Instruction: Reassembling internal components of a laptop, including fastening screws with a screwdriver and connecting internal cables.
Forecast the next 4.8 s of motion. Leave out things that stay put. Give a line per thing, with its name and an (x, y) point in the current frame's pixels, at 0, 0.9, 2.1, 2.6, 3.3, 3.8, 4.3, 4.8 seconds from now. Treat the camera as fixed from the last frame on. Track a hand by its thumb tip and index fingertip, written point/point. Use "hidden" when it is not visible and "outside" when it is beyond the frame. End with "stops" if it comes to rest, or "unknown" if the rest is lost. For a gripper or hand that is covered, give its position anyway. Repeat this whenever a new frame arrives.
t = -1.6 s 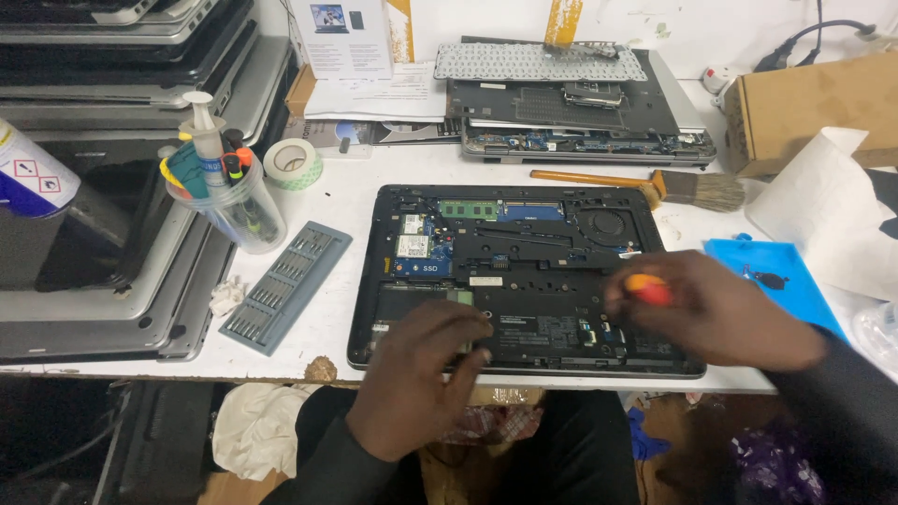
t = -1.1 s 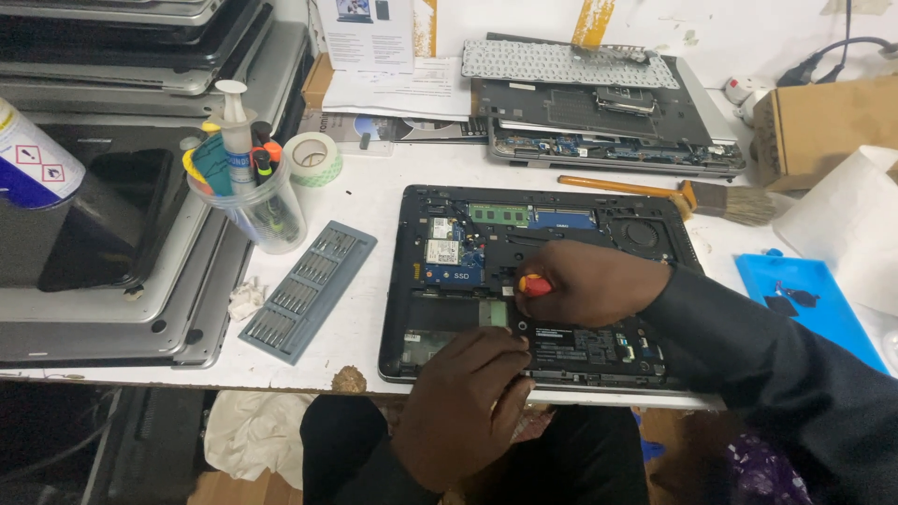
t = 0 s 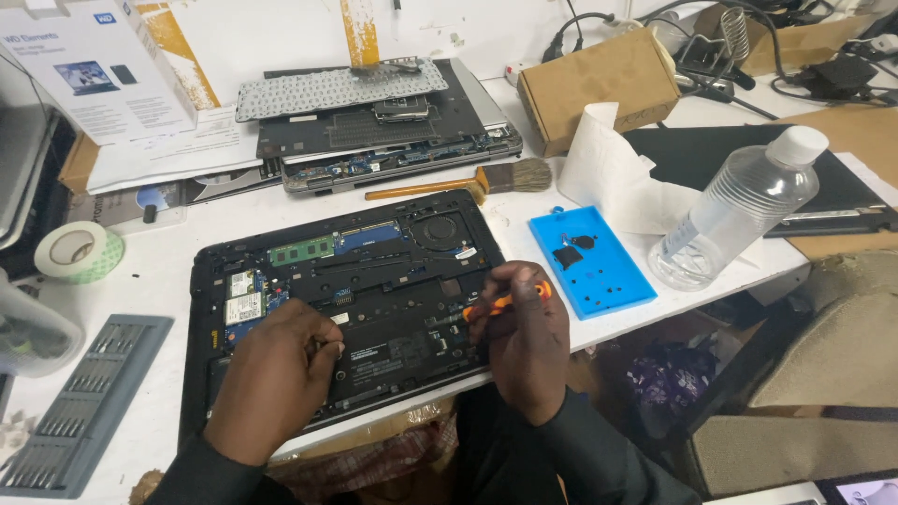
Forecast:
red and orange screwdriver: (502, 302) (495, 314) (340, 263) (339, 267) (336, 269) (321, 284) (321, 286) (309, 291)
left hand: (333, 345)/(334, 348) (308, 336)/(324, 340) (303, 380)/(294, 302) (305, 379)/(292, 302) (305, 379)/(292, 302) (307, 377)/(296, 302) (315, 376)/(297, 299) (319, 375)/(295, 299)
right hand: (520, 274)/(490, 282) (501, 297)/(491, 284) (343, 271)/(326, 222) (342, 278)/(333, 222) (337, 281)/(333, 230) (319, 288)/(328, 255) (308, 288)/(328, 268) (312, 292)/(336, 283)

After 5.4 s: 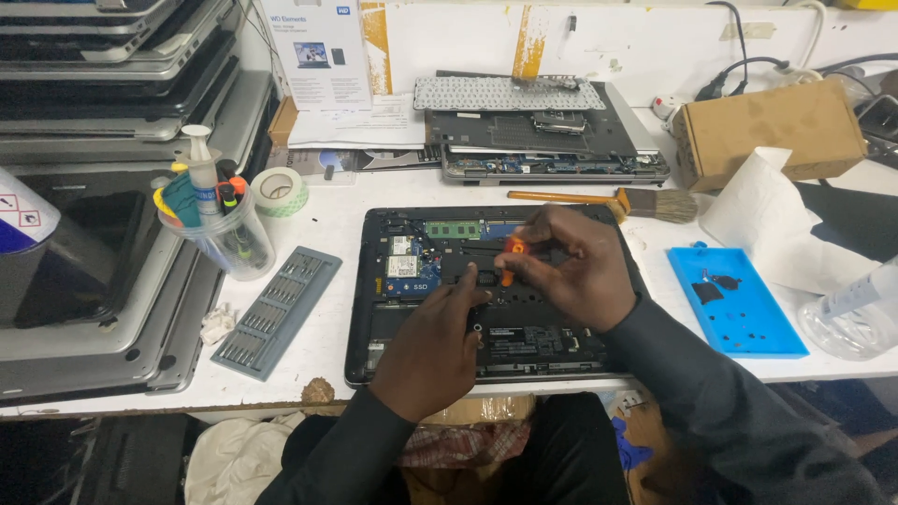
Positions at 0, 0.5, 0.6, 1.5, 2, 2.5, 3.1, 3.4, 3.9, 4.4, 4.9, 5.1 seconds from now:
red and orange screwdriver: (512, 258) (512, 257) (516, 253) (515, 244) (492, 254) (492, 251) (498, 247) (494, 250) (476, 259) (481, 259) (491, 256) (489, 265)
left hand: (470, 336)/(472, 268) (479, 336)/(474, 266) (479, 335)/(473, 267) (478, 360)/(477, 345) (478, 353)/(473, 351) (477, 353)/(473, 351) (477, 351)/(472, 342) (477, 352)/(470, 344) (475, 355)/(473, 337) (493, 289)/(477, 227) (491, 287)/(477, 207) (489, 288)/(473, 204)
right hand: (502, 258)/(522, 243) (502, 270)/(520, 246) (505, 264)/(527, 254) (506, 257)/(530, 231) (484, 266)/(506, 239) (485, 262)/(509, 238) (492, 255)/(517, 233) (486, 260)/(509, 237) (478, 267)/(491, 257) (479, 262)/(485, 256) (482, 264)/(495, 252) (488, 261)/(498, 252)

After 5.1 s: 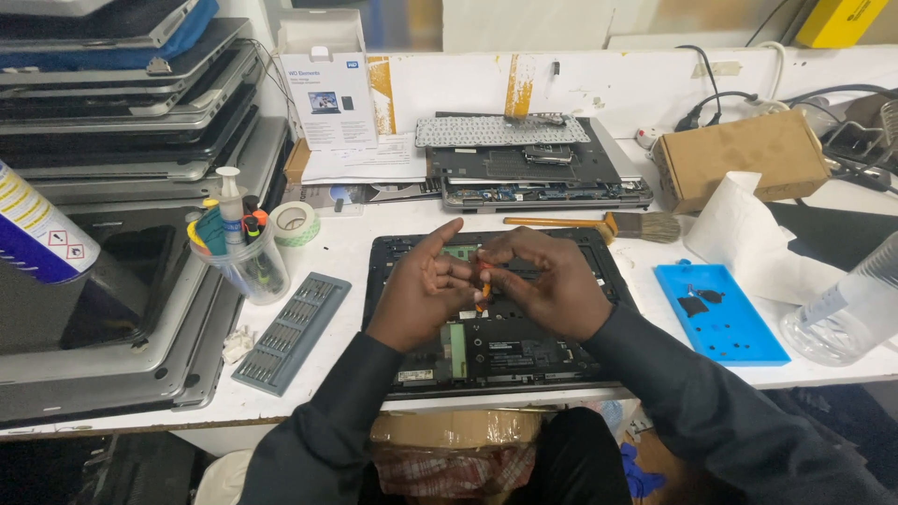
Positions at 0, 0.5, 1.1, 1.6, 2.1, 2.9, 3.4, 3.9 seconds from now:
red and orange screwdriver: (483, 278) (486, 271) (483, 271) (489, 279) (557, 255) (591, 264) (594, 259) (585, 263)
left hand: (484, 300)/(468, 226) (485, 302)/(472, 229) (479, 305)/(461, 241) (485, 316)/(469, 252) (521, 298)/(536, 273) (536, 311)/(556, 279) (531, 317)/(550, 269) (529, 320)/(544, 270)
right hand: (480, 273)/(488, 265) (475, 274)/(494, 265) (474, 282)/(489, 271) (479, 292)/(494, 265) (557, 249)/(566, 222) (590, 259)/(602, 240) (594, 251)/(609, 231) (583, 258)/(595, 237)

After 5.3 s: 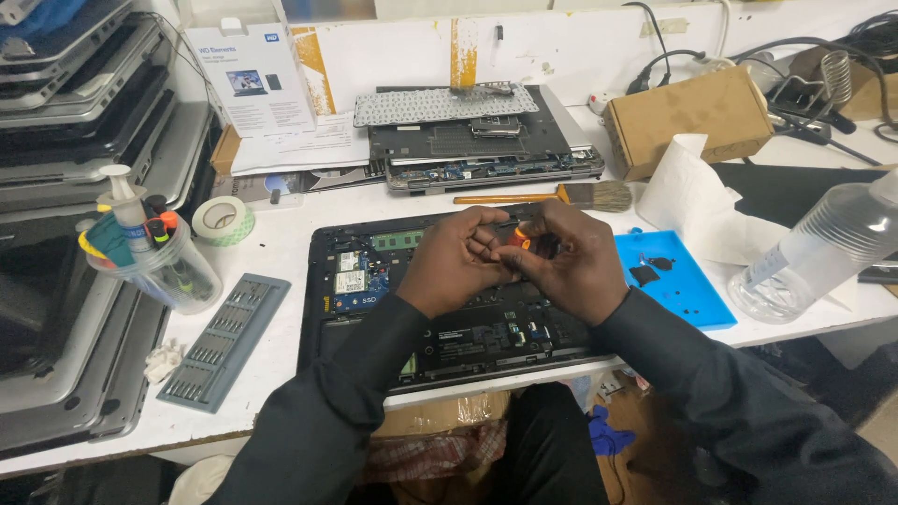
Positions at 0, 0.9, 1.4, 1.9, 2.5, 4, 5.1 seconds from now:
red and orange screwdriver: (518, 240) (503, 249) (500, 244) (504, 239) (544, 245) (528, 251) (543, 253)
left hand: (505, 274)/(505, 218) (503, 272)/(496, 192) (502, 267)/(496, 196) (497, 272)/(487, 199) (487, 336)/(487, 276) (514, 296)/(501, 221) (537, 282)/(526, 197)
right hand: (502, 253)/(525, 237) (498, 248)/(514, 239) (491, 251)/(506, 239) (497, 244)/(509, 233) (536, 251)/(554, 216) (517, 261)/(533, 237) (531, 255)/(545, 244)

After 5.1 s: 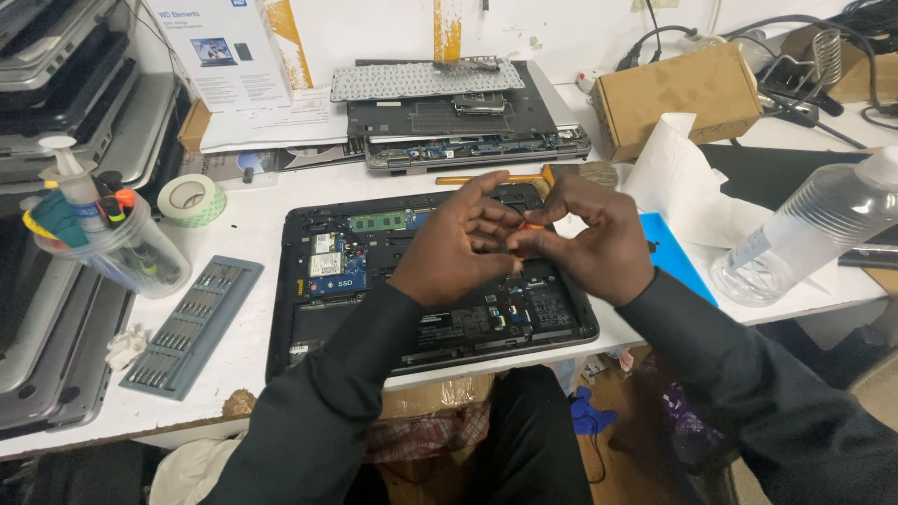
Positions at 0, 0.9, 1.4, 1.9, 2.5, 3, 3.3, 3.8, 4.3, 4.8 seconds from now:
red and orange screwdriver: (526, 234) (515, 238) (531, 228) (558, 226) (555, 226) (546, 239) (544, 225) (540, 239) (539, 228) (539, 238)
left hand: (519, 264)/(509, 175) (504, 271)/(501, 197) (503, 286)/(506, 221) (518, 314)/(515, 238) (517, 316)/(506, 235) (520, 315)/(506, 239) (518, 314)/(507, 229) (547, 258)/(544, 185) (541, 250)/(542, 164) (550, 248)/(537, 177)
right hand: (513, 236)/(528, 224) (507, 248)/(524, 228) (520, 233)/(547, 204) (555, 235)/(570, 202) (550, 239)/(566, 204) (537, 257)/(552, 225) (541, 242)/(554, 237) (549, 239)/(554, 231) (553, 232)/(551, 227) (542, 256)/(544, 233)

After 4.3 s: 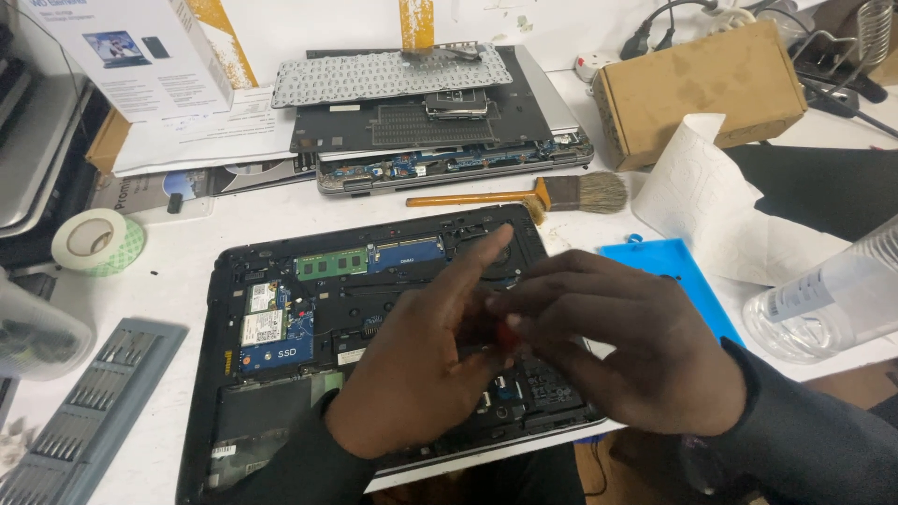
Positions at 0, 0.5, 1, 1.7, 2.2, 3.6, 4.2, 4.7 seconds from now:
red and orange screwdriver: (505, 334) (506, 342) (505, 340) (571, 288) (576, 277) (560, 308) (568, 278) (570, 285)
left hand: (511, 354)/(511, 229) (522, 358)/(503, 251) (498, 415)/(454, 287) (504, 474)/(498, 384) (514, 456)/(497, 386) (526, 455)/(503, 363) (574, 305)/(577, 210) (580, 319)/(587, 227)
right hand: (522, 354)/(520, 341) (510, 369)/(512, 335) (517, 368)/(526, 333) (562, 301)/(575, 256) (565, 291)/(586, 254) (566, 320)/(549, 277) (592, 295)/(582, 285) (569, 302)/(585, 284)

